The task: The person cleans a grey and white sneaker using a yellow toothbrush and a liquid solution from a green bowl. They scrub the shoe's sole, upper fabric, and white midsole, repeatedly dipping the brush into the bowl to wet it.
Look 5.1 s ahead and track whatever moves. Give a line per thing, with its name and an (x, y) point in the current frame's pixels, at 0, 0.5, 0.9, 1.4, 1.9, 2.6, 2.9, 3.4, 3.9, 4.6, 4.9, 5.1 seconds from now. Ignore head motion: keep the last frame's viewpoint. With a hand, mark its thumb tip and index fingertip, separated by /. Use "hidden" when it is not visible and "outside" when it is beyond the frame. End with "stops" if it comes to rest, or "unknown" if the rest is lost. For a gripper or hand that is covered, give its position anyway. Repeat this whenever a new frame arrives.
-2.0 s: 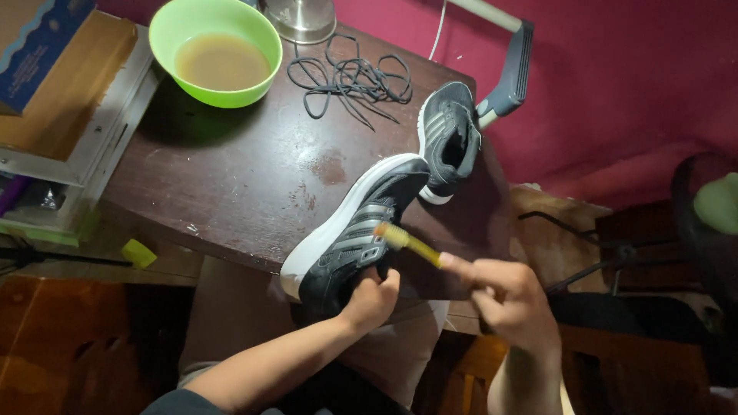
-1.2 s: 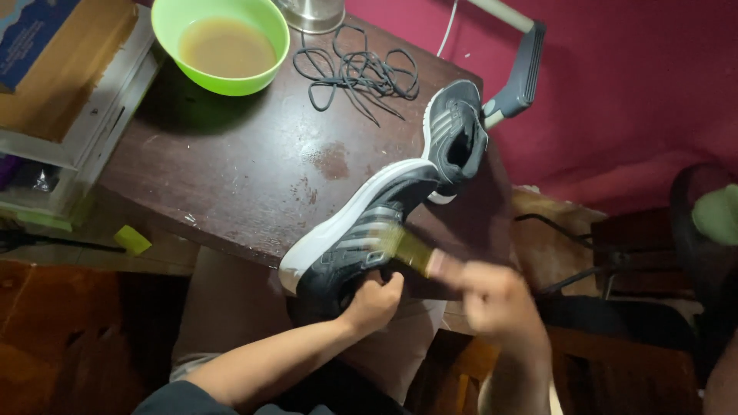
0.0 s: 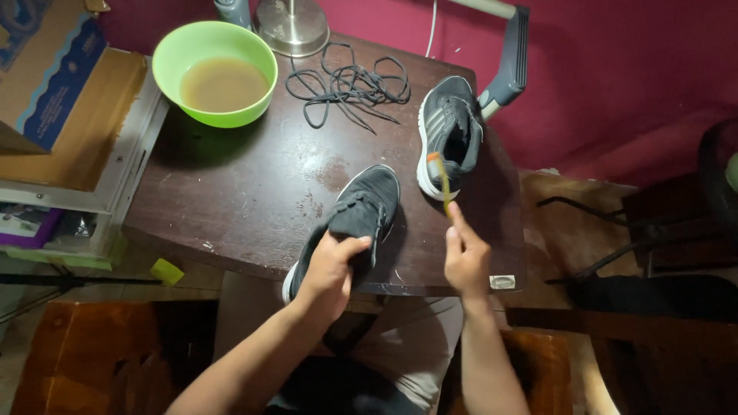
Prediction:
grey and white sneaker: (348, 231) (357, 222) (331, 229) (327, 225) (327, 228) (314, 219) (308, 220) (310, 219) (307, 217) (303, 221) (314, 240) (307, 253)
yellow toothbrush: (444, 189) (408, 240) (363, 245) (341, 222) (337, 235) (311, 301) (369, 235) (318, 308) (310, 301) (294, 363) (313, 277) (365, 206)
left hand: (372, 239)/(364, 220) (366, 272)/(342, 276) (300, 226)/(288, 239) (288, 227)/(306, 231) (294, 226)/(281, 242) (272, 221)/(287, 213) (275, 220)/(288, 237) (273, 218)/(267, 241) (273, 221)/(286, 224) (273, 228)/(282, 220) (260, 243)/(292, 239) (261, 255)/(283, 259)
right hand: (452, 232)/(451, 205) (415, 287)/(418, 257) (397, 283)/(379, 262) (383, 266)/(358, 242) (384, 296)/(356, 260) (369, 333)/(334, 309) (393, 284)/(380, 245) (392, 325)/(349, 292) (381, 322)/(343, 295) (346, 364)/(329, 342) (372, 316)/(350, 290) (386, 284)/(378, 289)

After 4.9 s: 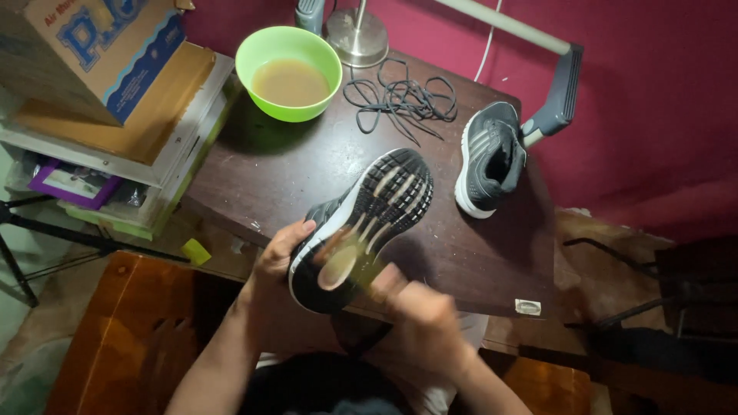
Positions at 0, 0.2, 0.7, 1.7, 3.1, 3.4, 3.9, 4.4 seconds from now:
grey and white sneaker: (361, 228) (355, 238) (353, 249) (348, 237) (340, 235) (333, 226) (340, 234) (328, 247)
yellow toothbrush: (355, 262) (413, 203) (387, 221) (403, 212) (410, 222) (431, 194) (439, 179) (443, 186)
left hand: (314, 223)/(340, 225) (314, 234)/(332, 240) (316, 230)/(318, 249) (338, 314)/(326, 257) (312, 243)/(335, 247) (311, 248)/(331, 253) (315, 238)/(336, 248) (280, 242)/(321, 244)
right hand: (406, 307)/(388, 279) (424, 278)/(416, 282) (442, 248)/(421, 219) (414, 287)/(409, 240) (457, 275)/(428, 247) (465, 252)/(436, 233) (462, 230)/(443, 232) (463, 234)/(448, 212)

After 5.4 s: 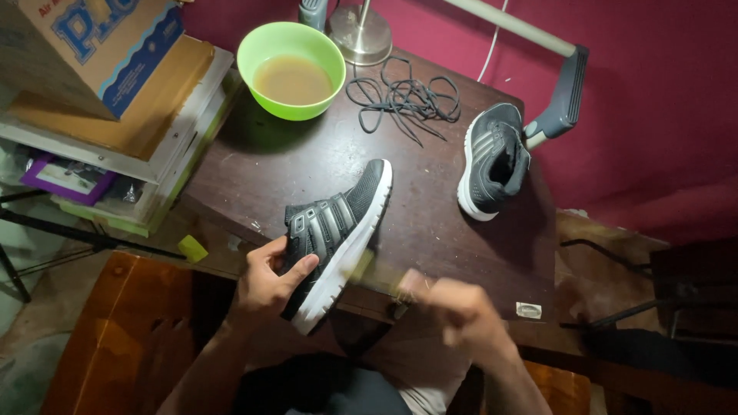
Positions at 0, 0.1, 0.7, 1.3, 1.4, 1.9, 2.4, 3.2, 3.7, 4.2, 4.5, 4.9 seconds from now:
grey and white sneaker: (336, 240) (336, 240) (331, 239) (326, 236) (329, 239) (330, 239) (338, 244) (356, 199) (363, 209) (396, 240) (331, 274) (310, 278)
yellow toothbrush: (378, 277) (406, 241) (454, 202) (432, 212) (431, 233) (427, 210) (391, 230) (487, 231) (542, 306) (524, 281) (491, 264) (360, 276)
left hand: (315, 257)/(317, 253) (316, 257)/(317, 254) (314, 262)/(298, 273) (312, 266)/(302, 245) (311, 271)/(300, 244) (313, 282)/(299, 248) (320, 282)/(307, 247) (359, 253)/(361, 227) (286, 261)/(327, 236) (431, 229)/(412, 212) (353, 203)/(342, 217) (322, 210)/(318, 220)
right hand: (446, 319)/(409, 283) (450, 288)/(432, 252) (469, 261)/(456, 237) (449, 266)/(433, 251) (454, 272)/(447, 260) (458, 264)/(437, 238) (436, 286)/(413, 254) (494, 271)/(497, 251) (515, 321)/(508, 302) (500, 312)/(511, 284) (483, 306)/(493, 278) (407, 322)/(389, 289)

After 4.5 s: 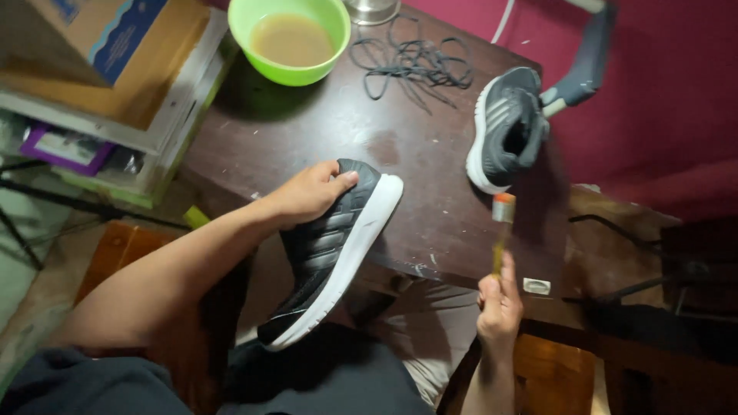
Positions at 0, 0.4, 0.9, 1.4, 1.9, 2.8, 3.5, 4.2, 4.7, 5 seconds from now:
grey and white sneaker: (334, 248) (312, 252) (311, 249) (310, 251) (309, 251) (309, 255) (308, 265) stops
yellow toothbrush: (500, 239) (364, 250) (385, 234) (427, 199) (408, 212) (405, 214) (400, 243) (403, 234) (417, 202) (419, 228)
left hand: (357, 173)/(345, 189) (325, 181)/(320, 192) (330, 182)/(323, 188) (330, 183)/(320, 187) (344, 222)/(320, 193) (347, 223)/(326, 194) (346, 237)/(331, 203) (348, 242)/(333, 212) stops
right hand: (491, 281)/(502, 253) (412, 297)/(394, 264) (439, 255)/(414, 237) (450, 247)/(445, 203) (424, 239)/(422, 245) (418, 244)/(416, 249) (433, 242)/(423, 247) (434, 238)/(422, 244) (442, 223)/(431, 230) (441, 230)/(429, 238)

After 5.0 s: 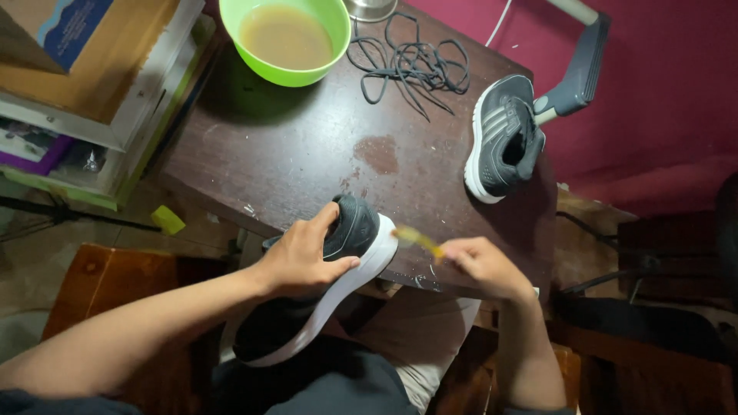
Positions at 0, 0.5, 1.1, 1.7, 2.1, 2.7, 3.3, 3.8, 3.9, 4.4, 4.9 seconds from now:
grey and white sneaker: (317, 285) (315, 273) (316, 271) (318, 273) (323, 273) (321, 274) (330, 281) (370, 224) (415, 216) (542, 237) (654, 304)
yellow toothbrush: (423, 241) (375, 277) (367, 285) (347, 316) (378, 241) (370, 261) (507, 193) (536, 276) (544, 276) (565, 340) (622, 393)
left hand: (354, 262)/(338, 227) (342, 222)/(330, 211) (342, 214)/(325, 208) (347, 216)/(334, 200) (341, 216)/(349, 190) (327, 213)/(358, 194) (342, 249)/(342, 203) (358, 294)/(395, 263) (396, 265)/(430, 265) (500, 297)/(504, 306) (599, 336)/(633, 334)
right hand: (446, 244)/(433, 251) (405, 298)/(398, 292) (403, 298)/(396, 288) (393, 315)/(385, 316) (398, 271)/(389, 266) (408, 267)/(397, 264) (510, 225)/(494, 222) (534, 291)/(512, 286) (541, 293)/(517, 288) (481, 330)/(528, 320) (573, 356)/(622, 366)

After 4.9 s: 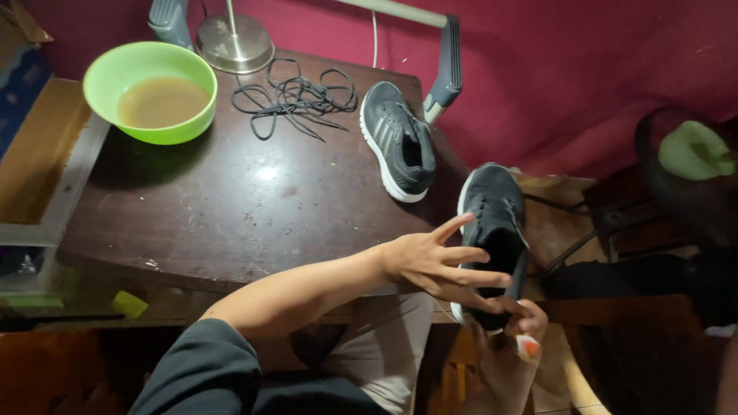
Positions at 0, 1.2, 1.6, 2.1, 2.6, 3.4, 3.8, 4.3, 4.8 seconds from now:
grey and white sneaker: (492, 244) (373, 141) (367, 152) (363, 159) stops
grey and white sneaker: (398, 141) (223, 266) (235, 261) (240, 265) (237, 265) (220, 254) (219, 256) (206, 247) (194, 237)
yellow toothbrush: (525, 341) (431, 159) (420, 171) (364, 240) (218, 265) (264, 230) (201, 290) (289, 225) (309, 222)
left hand: (477, 291)/(497, 279) (89, 265)/(113, 293) (103, 263)/(130, 278) (129, 277)/(149, 288) (126, 279)/(173, 274) (109, 274)/(125, 284) (108, 276)/(138, 274) (76, 274)/(115, 284) (72, 265)/(109, 257)
right hand: (477, 319)/(520, 315) (392, 176)/(416, 168) (384, 185)/(409, 177) (347, 274)/(356, 274) (263, 325)/(241, 289) (276, 294)/(253, 275) (269, 304)/(238, 291) (295, 266)/(287, 248) (285, 280)/(287, 268)

